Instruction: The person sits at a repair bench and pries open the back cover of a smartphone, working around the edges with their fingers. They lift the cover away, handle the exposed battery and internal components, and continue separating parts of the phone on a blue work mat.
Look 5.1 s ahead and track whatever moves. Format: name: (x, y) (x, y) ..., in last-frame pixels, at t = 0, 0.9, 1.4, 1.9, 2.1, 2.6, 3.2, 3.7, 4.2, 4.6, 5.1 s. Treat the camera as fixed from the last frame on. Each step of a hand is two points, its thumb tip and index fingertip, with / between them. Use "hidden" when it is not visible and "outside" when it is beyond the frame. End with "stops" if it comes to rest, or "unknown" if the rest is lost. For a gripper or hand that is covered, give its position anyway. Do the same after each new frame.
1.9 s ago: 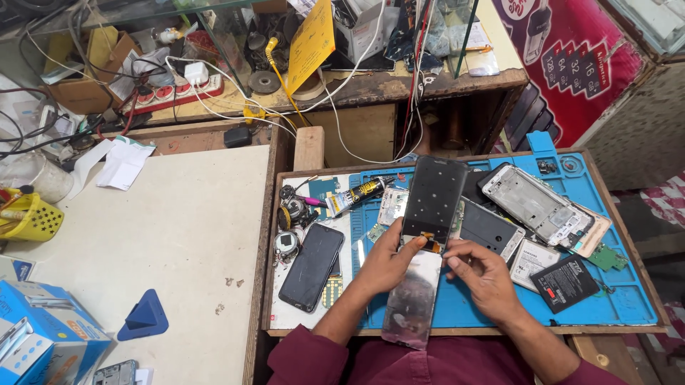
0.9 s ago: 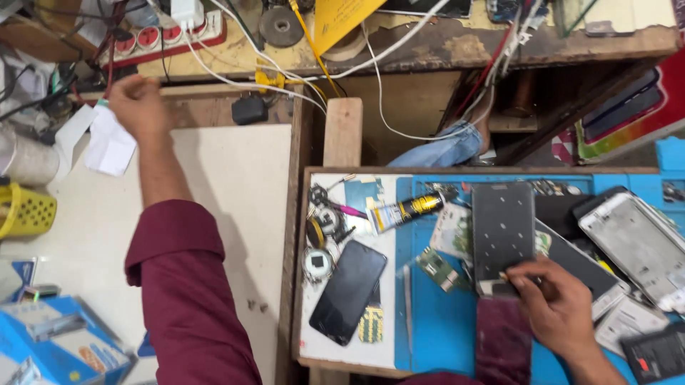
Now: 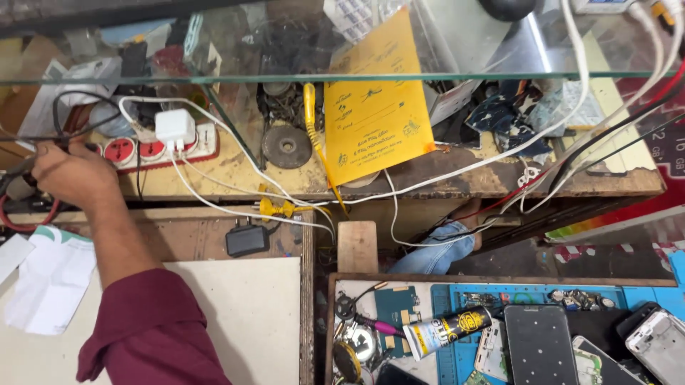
black dotted phone display with attached silvery backing sheet: hidden hidden (544, 355) (504, 351) (511, 360) outside outside outside outside outside outside
left hand: (67, 131)/(59, 127) (58, 123)/(51, 114) (80, 129)/(67, 123) (124, 170)/(79, 151) (179, 219)/(148, 196) (473, 317)/(455, 264) (514, 305)/(478, 286) (540, 361)/(516, 316) outside outside outside

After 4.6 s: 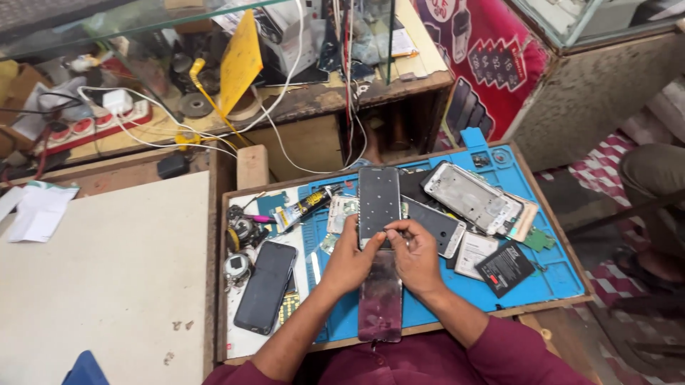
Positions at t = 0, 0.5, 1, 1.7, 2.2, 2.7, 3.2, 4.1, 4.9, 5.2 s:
black dotted phone display with attached silvery backing sheet: (379, 212) (371, 233) (381, 252) stops
left hand: (382, 235)/(368, 216) (363, 256)/(356, 232) (364, 274)/(362, 243) (368, 274)/(365, 248) stops
right hand: (388, 231)/(385, 226) (420, 243)/(421, 237) (411, 269)/(408, 260) (405, 271)/(401, 263) (406, 273)/(401, 265) (404, 277)/(400, 267) (413, 265)/(409, 252) (411, 272)/(407, 259) stops

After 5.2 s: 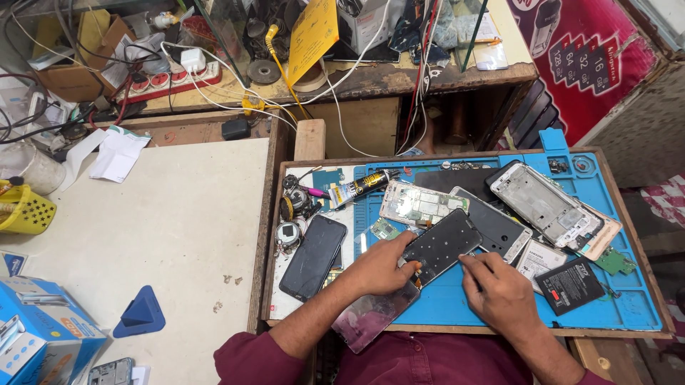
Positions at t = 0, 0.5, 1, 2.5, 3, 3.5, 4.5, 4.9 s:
left hand: (418, 266)/(416, 244) (415, 267)/(414, 241) (414, 268)/(414, 240) (416, 269)/(415, 241) (416, 269)/(416, 239) (424, 276)/(421, 239) (422, 276)/(418, 238) (417, 284)/(416, 246)
right hand: (464, 270)/(462, 257) (466, 269)/(465, 254) (465, 271)/(463, 257) (465, 270)/(465, 259) (466, 269)/(465, 257) (466, 269)/(466, 257) (472, 265)/(474, 254) (482, 271)/(486, 265)

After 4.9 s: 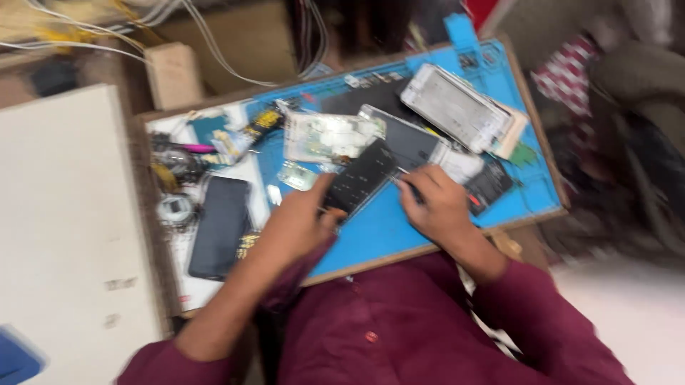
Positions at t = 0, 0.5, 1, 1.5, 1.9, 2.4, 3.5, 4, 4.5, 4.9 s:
left hand: (338, 216)/(331, 176) (342, 218)/(334, 174) (345, 219)/(340, 177) (345, 218)/(339, 174) (344, 219)/(340, 176) (338, 207)/(333, 163) stops
right hand: (400, 185)/(403, 178) (401, 184)/(403, 179) (407, 184)/(410, 181) (386, 203)/(389, 200) (381, 211)/(383, 205) (398, 172)/(403, 168) (396, 174)/(402, 170) (394, 177)/(400, 173) (389, 183)/(397, 180) (384, 190)/(390, 186)

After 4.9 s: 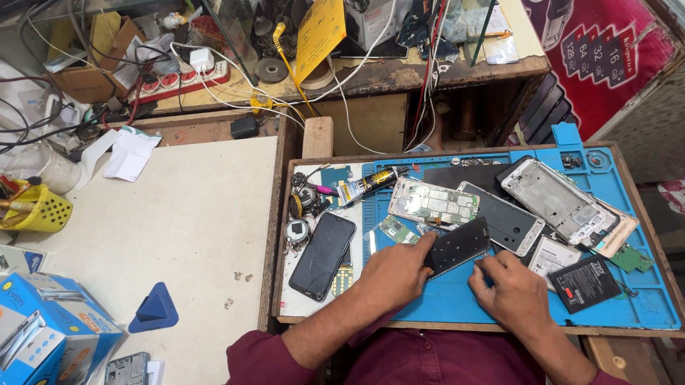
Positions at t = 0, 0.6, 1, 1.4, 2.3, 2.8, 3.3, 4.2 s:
black dotted phone display with attached silvery backing sheet: (454, 249) (454, 250) (447, 254) (448, 257) (460, 259) (457, 257) (442, 258) (472, 255)
left hand: (429, 273)/(430, 232) (429, 274)/(430, 233) (429, 278)/(428, 242) (429, 282)/(421, 252) (432, 285)/(431, 254) (433, 283)/(430, 253) (429, 280)/(423, 257) (415, 292)/(415, 276)
right hand: (474, 269)/(481, 266) (485, 263)/(492, 262) (494, 269)/(498, 264) (497, 266)/(501, 262) (436, 310)/(440, 305) (459, 292)/(462, 288) (454, 293)/(456, 286) (419, 276)/(419, 269)

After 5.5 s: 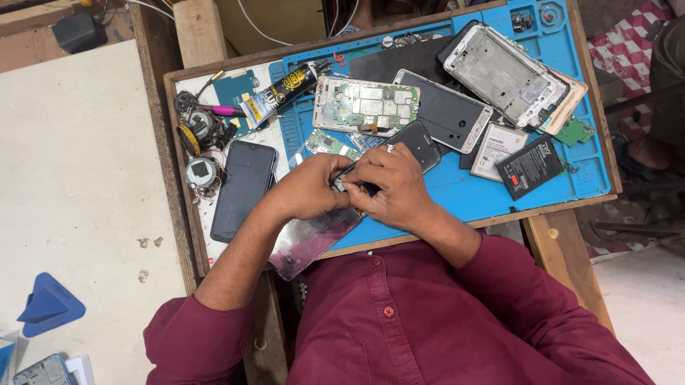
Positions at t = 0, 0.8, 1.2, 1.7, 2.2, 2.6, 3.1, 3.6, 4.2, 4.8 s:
black dotted phone display with attached silvery backing sheet: (409, 147) (406, 135) stops
left hand: (350, 202)/(356, 183) (353, 195)/(354, 171) (354, 192)/(353, 170) (351, 193)/(352, 170) (353, 194)/(353, 170) (351, 196)/(353, 171) (350, 193)/(354, 166) (351, 191)/(355, 164) (353, 191)/(351, 169) (355, 193)/(358, 170)
right hand: (349, 187)/(350, 184) (342, 175)/(347, 169) (344, 175)/(348, 167) (345, 172)/(349, 166) (345, 172)/(350, 166) (344, 171)/(349, 165) (343, 168)/(348, 163) (346, 165)/(349, 160) (351, 162)/(356, 162) (347, 168)/(349, 161)

